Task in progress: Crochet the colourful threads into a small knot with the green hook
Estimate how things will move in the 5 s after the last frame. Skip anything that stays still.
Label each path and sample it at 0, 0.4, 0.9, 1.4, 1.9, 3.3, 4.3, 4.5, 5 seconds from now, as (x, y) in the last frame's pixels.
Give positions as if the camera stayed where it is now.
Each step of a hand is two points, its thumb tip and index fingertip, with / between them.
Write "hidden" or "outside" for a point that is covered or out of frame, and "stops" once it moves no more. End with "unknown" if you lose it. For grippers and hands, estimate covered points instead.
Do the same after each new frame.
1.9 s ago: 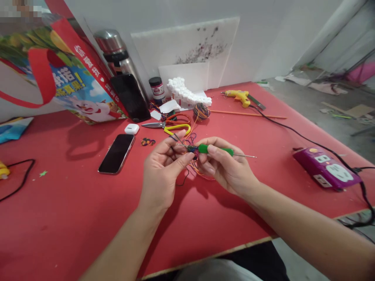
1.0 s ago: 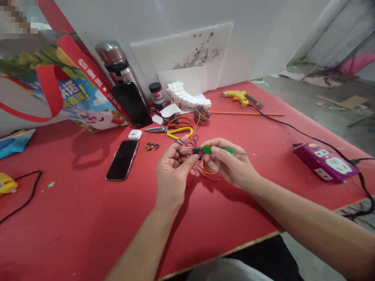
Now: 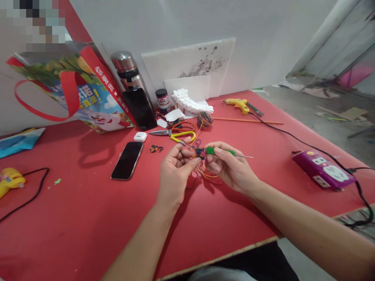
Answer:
green crochet hook: (220, 152) (220, 153) (218, 164) (222, 155) (231, 154) (231, 181) (222, 173) (214, 177) (224, 178)
colourful threads with crocheted knot: (200, 155) (199, 155) (202, 157) (202, 158) (204, 165) (195, 159) (199, 159) (198, 157) (194, 155)
left hand: (204, 156)/(192, 139) (204, 154)/(192, 141) (209, 156)/(194, 146) (205, 159)/(197, 142) (207, 166)/(207, 146) (192, 158)/(190, 142) (202, 157)/(192, 144) (202, 156)/(193, 145) (192, 155)/(192, 138)
right hand: (213, 149)/(209, 150) (211, 150)/(206, 150) (209, 159)/(202, 154) (219, 146)/(207, 151) (223, 141)/(215, 157) (212, 169)/(205, 172) (206, 174)/(201, 162) (200, 173)/(195, 158) (209, 172)/(199, 164)

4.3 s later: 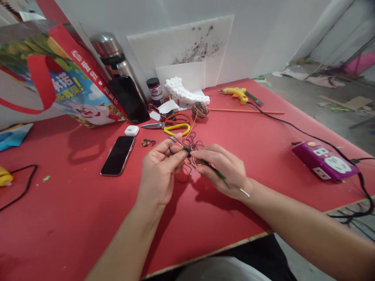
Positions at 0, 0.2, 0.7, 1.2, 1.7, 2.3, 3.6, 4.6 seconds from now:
green crochet hook: (212, 169) (204, 173) (214, 174) (232, 162) (234, 146) (235, 153) (233, 147) (217, 148)
colourful threads with crocheted knot: (189, 154) (188, 152) (184, 149) (190, 155) (197, 164) (196, 158) (195, 160) (194, 152)
left hand: (192, 152)/(182, 138) (192, 151)/(183, 139) (182, 149)/(182, 132) (187, 153)/(197, 138) (195, 168)/(202, 170) (192, 157)/(200, 156) (195, 158)/(197, 136) (200, 154)/(190, 135)
right hand: (196, 170)/(189, 157) (190, 169)/(183, 153) (198, 167)/(188, 160) (211, 156)/(204, 164) (215, 144)/(217, 152) (216, 147)/(214, 159) (214, 142)/(214, 151) (211, 139)/(202, 145)

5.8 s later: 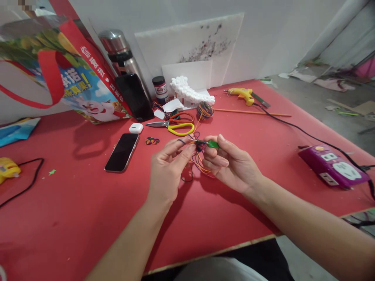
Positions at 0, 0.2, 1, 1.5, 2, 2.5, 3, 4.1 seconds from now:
green crochet hook: (219, 146) (221, 147) (218, 150) (222, 150) (224, 158) (224, 146) (220, 155) (222, 155)
colourful threads with crocheted knot: (199, 148) (199, 147) (197, 151) (197, 150) (201, 159) (200, 149) (197, 157) (199, 157)
left hand: (200, 145)/(194, 139) (192, 139)/(194, 146) (198, 146)/(192, 135) (202, 149)/(188, 133) (208, 153)/(197, 136) (202, 148)/(191, 134) (202, 153)/(189, 135) (200, 153)/(191, 142)
right hand: (212, 136)/(207, 141) (215, 136)/(208, 143) (214, 140)/(204, 145) (213, 144)/(206, 142) (216, 157)/(207, 157) (216, 142)/(211, 140) (214, 154)/(211, 156) (215, 154)/(213, 155)

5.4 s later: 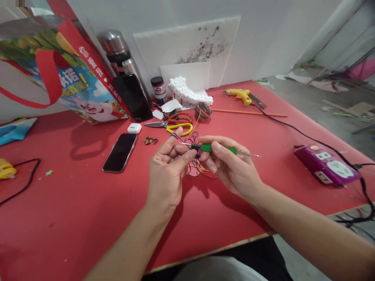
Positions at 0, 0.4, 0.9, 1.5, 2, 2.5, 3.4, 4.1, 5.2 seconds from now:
green crochet hook: (219, 149) (219, 153) (218, 161) (220, 156) (222, 155) (229, 153) (221, 146) (215, 148) (213, 148)
left hand: (202, 149)/(185, 129) (201, 150)/(183, 128) (202, 149)/(186, 129) (197, 147)/(182, 127) (195, 147)/(179, 126) (196, 148)/(180, 125) (201, 150)/(181, 126) (191, 142)/(181, 129) (195, 148)/(181, 130)
right hand: (210, 144)/(201, 140) (208, 148)/(198, 144) (207, 161)/(196, 142) (210, 154)/(199, 141) (212, 152)/(201, 144) (216, 151)/(206, 145) (217, 139)/(205, 138) (211, 143)/(200, 139) (208, 142)/(198, 141)

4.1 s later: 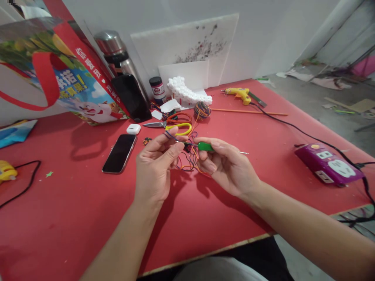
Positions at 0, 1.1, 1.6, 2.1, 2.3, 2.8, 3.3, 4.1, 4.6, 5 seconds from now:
green crochet hook: (213, 148) (211, 148) (211, 143) (211, 146) (211, 146) (210, 146) (211, 149) (212, 150) (210, 162) (210, 160)
left hand: (189, 143)/(178, 130) (193, 149)/(179, 131) (180, 135)/(182, 138) (179, 136)/(175, 134) (176, 136)/(175, 139) (188, 146)/(176, 125) (199, 148)/(184, 133) (197, 147)/(183, 129) (200, 149)/(184, 130) (198, 152)/(182, 130)
right hand: (209, 143)/(198, 140) (206, 143)/(196, 141) (206, 136)/(201, 139) (205, 141)/(197, 141) (206, 141)/(197, 141) (206, 141)/(198, 141) (208, 145)/(196, 138) (208, 145)/(195, 140) (203, 162)/(188, 144) (204, 161)/(188, 145)

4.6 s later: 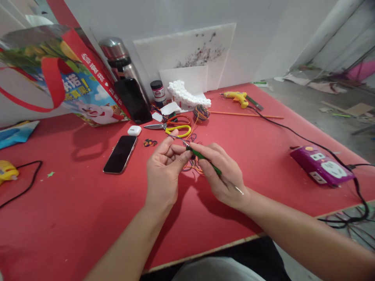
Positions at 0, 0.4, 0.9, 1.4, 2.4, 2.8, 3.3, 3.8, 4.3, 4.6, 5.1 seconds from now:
green crochet hook: (208, 162) (208, 160) (211, 158) (214, 157) (215, 155) (216, 155) (214, 157) (214, 156) (213, 155) (214, 155) (210, 168)
colourful threads with crocheted knot: (190, 154) (187, 154) (187, 152) (186, 152) (183, 150) (182, 150) (185, 151) (192, 153) stops
left hand: (199, 150)/(184, 132) (197, 153)/(182, 132) (192, 150)/(178, 128) (193, 151)/(178, 129) (191, 148)/(176, 127) (188, 147)/(175, 127) (193, 149)/(176, 127) (201, 151)/(180, 124) (197, 148)/(184, 131) (198, 152)/(182, 129) (200, 153)/(184, 133)
right hand: (201, 163)/(187, 145) (202, 162)/(187, 146) (203, 156)/(189, 147) (205, 156)/(194, 148) (205, 155)/(197, 145) (206, 155)/(198, 145) (206, 156)/(197, 146) (207, 155)/(198, 145) (206, 154)/(195, 144) (205, 153)/(195, 146) (200, 169)/(187, 149)

